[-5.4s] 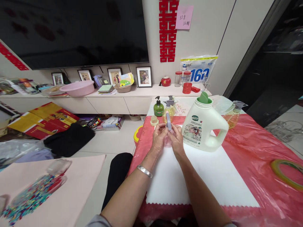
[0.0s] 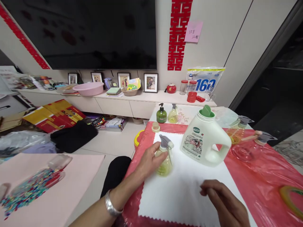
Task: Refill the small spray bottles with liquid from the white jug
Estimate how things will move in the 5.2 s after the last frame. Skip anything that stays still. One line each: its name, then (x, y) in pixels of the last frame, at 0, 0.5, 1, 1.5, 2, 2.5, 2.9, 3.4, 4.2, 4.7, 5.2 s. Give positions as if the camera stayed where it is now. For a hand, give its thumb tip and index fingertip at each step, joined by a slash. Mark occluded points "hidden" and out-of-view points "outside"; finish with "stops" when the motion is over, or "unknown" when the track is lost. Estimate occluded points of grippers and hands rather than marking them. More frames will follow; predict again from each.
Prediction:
yellow ribbed spray bottle: (164, 163) (163, 167) (163, 170) (162, 168) (163, 170) (162, 171) (162, 170) (163, 171) (165, 169) (164, 169) (161, 168)
grey trigger spray head with tube: (165, 142) (167, 158) (167, 159) (163, 153) (165, 156) (162, 153) (161, 153) (158, 153) (180, 144) (174, 155) (174, 157)
left hand: (166, 152)/(167, 151) (172, 172)/(165, 158) (172, 177)/(162, 157) (170, 176)/(160, 158) (171, 175)/(163, 160) (173, 177)/(163, 157) (173, 178)/(163, 157) (173, 177)/(163, 158) (172, 180)/(162, 158) (172, 179)/(161, 157) (169, 176)/(158, 156)
right hand: (205, 185)/(201, 186) (167, 169)/(169, 162) (158, 164)/(167, 146) (163, 160)/(160, 153) (158, 165)/(166, 159) (160, 162)/(163, 156) (163, 164)/(163, 154) (161, 163)/(163, 155) (186, 150)/(189, 145) (180, 157)/(180, 157) (232, 154)/(244, 147)

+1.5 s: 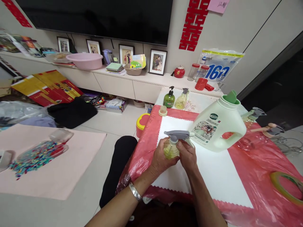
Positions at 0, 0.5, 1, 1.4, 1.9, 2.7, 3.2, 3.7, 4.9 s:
grey trigger spray head with tube: (178, 136) (181, 138) (179, 136) (178, 135) (176, 135) (199, 128) (184, 138) stops
right hand: (177, 142)/(172, 136) (172, 146)/(178, 142) (174, 144)/(177, 138) (177, 145)/(177, 136) (176, 144)/(178, 138) (203, 135)/(203, 131) (189, 141)/(187, 141) (246, 143)/(257, 137) unknown

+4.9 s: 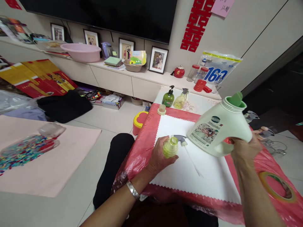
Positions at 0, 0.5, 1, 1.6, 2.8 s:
white jug with green spout: hidden (243, 146) (235, 155) (225, 164) (219, 161)

